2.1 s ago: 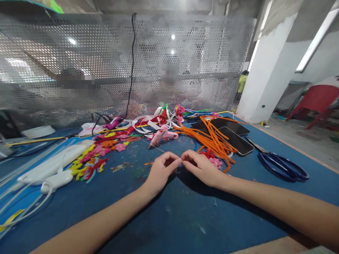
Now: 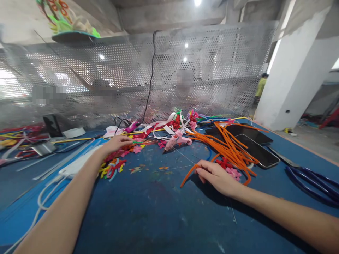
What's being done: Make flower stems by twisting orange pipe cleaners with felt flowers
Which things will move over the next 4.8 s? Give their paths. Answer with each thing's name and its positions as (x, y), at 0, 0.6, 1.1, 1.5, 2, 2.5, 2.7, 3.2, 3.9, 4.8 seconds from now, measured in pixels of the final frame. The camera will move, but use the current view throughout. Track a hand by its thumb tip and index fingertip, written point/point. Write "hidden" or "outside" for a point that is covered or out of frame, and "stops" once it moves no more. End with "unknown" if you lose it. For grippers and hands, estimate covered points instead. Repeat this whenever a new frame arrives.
orange pipe cleaner wound on thin wire: (194, 168) (200, 162) (207, 160) (202, 161) (204, 155) (206, 160) (202, 168) (203, 160) stops
left hand: (135, 143)/(135, 143) (176, 121)/(173, 129) (206, 162)/(207, 164) (200, 158)/(203, 159) (202, 162)/(206, 156) (205, 162)/(203, 152) (204, 158)/(203, 155) (205, 159)/(203, 154) (204, 159)/(203, 160) (203, 159)/(202, 160)
right hand: (197, 169)/(201, 178) (204, 160)/(204, 170) (205, 160)/(206, 169) (204, 165)/(205, 172) (202, 163)/(201, 171) (201, 163)/(205, 174) (200, 161)/(204, 173) (202, 157)/(206, 166) (202, 160)/(205, 169) (203, 162)/(205, 166)

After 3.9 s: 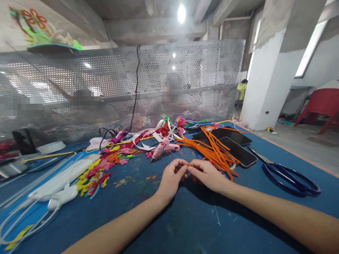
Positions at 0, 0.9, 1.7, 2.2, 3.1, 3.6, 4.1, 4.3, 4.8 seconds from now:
orange pipe cleaner wound on thin wire: (188, 167) (188, 166) (187, 165) (188, 164) (187, 168) (191, 176) (187, 167) (188, 171) (189, 162)
left hand: (189, 166)/(189, 167) (189, 166)/(188, 167) (188, 167)/(189, 173) (188, 167)/(188, 169) (189, 168)/(187, 171) (189, 173)/(190, 176) (188, 168)/(188, 173) (190, 171)/(189, 177) (188, 164)/(186, 169)
right hand: (188, 167)/(191, 175) (189, 168)/(191, 172) (192, 168)/(189, 172) (189, 171)/(193, 174) (190, 174)/(194, 181) (192, 176)/(196, 182) (193, 175)/(190, 178) (190, 179)/(194, 187) (189, 169)/(190, 170)

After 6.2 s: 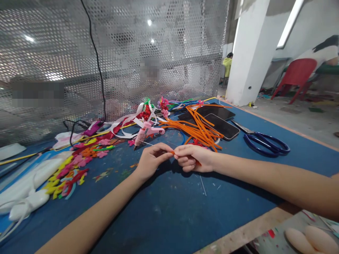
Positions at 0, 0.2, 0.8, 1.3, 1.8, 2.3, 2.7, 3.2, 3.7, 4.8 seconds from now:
left hand: (174, 154)/(173, 153) (172, 151)/(169, 155) (172, 152)/(171, 150) (171, 150)/(163, 145) (169, 148)/(172, 156) (175, 157)/(173, 156) (172, 151)/(170, 154) (175, 156)/(174, 157) (172, 148)/(170, 153) (177, 152)/(178, 155)

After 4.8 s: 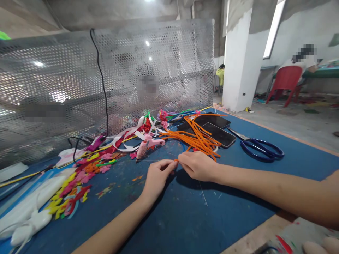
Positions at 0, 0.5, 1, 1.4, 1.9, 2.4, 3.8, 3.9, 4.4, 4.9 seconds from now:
orange pipe cleaner wound on thin wire: (177, 161) (175, 163) (174, 159) (169, 170) (176, 172) (179, 161) (173, 169) (176, 171) (177, 165) (176, 161)
left hand: (178, 163)/(179, 166) (175, 164)/(175, 167) (175, 161)/(174, 163) (172, 165)/(175, 171) (178, 172)/(176, 170) (170, 166)/(170, 174) (175, 163)/(176, 169) (179, 167)/(176, 168) (177, 165)/(173, 165) (175, 164)/(177, 162)
right hand: (182, 163)/(183, 168) (177, 168)/(180, 168) (176, 165)/(180, 170) (172, 170)/(177, 177) (176, 171)/(184, 179) (180, 163)/(182, 170) (175, 169)/(180, 173) (175, 169)/(180, 172) (178, 168)/(183, 171) (178, 165)/(183, 171)

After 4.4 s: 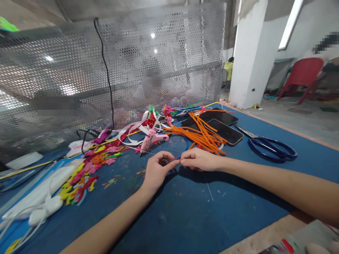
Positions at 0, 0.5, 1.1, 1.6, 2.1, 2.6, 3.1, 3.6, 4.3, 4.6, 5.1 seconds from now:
orange pipe cleaner wound on thin wire: (180, 161) (179, 156) (177, 160) (180, 159) (179, 157) (178, 155) (176, 145) (177, 145) (178, 149) (172, 142) (173, 143)
left hand: (180, 161)/(176, 160) (178, 159)/(180, 158) (177, 158)/(178, 164) (181, 162)/(181, 159) (178, 159)/(179, 161) (176, 157)/(177, 157) (167, 150)/(165, 150) (167, 151)/(166, 149) (171, 153)/(170, 152) (164, 149)/(160, 148) (164, 149)/(161, 148)
right hand: (181, 163)/(186, 167) (181, 161)/(186, 166) (179, 163)/(181, 169) (180, 161)/(185, 165) (181, 159)/(182, 160) (183, 156)/(183, 160) (196, 125)/(190, 137) (191, 131)/(189, 139) (185, 150)/(189, 152) (199, 127)/(201, 130) (207, 135)/(206, 135)

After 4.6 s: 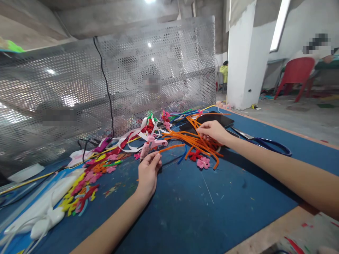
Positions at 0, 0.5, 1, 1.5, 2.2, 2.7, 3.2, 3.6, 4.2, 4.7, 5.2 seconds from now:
orange pipe cleaner wound on thin wire: (171, 147) (172, 148) (174, 151) (184, 161) (182, 164) (182, 164) (182, 163) (181, 163) (174, 157) (175, 162) (178, 161)
long orange pipe cleaner: hidden (198, 125) (191, 108) (165, 128) (161, 141) (161, 146) (162, 149) (163, 152) (170, 152) (174, 163) (176, 162)
left hand: (162, 154)/(160, 154) (163, 154)/(161, 153) (166, 156)/(164, 154) (176, 163)/(176, 165) (175, 162)/(176, 162) (175, 162)/(175, 163) (175, 162)/(175, 161) (174, 161)/(175, 160) (170, 157)/(170, 157) (173, 159)/(173, 158) (177, 161)/(177, 170)
right hand: (196, 132)/(198, 134) (204, 138)/(204, 138) (208, 115)/(207, 118) (185, 145)/(188, 145) (180, 157)/(183, 157) (180, 159)/(183, 159) (180, 160)/(182, 160) (181, 162)/(182, 162) (181, 155)/(182, 148) (178, 159)/(177, 161) (180, 160)/(181, 165)

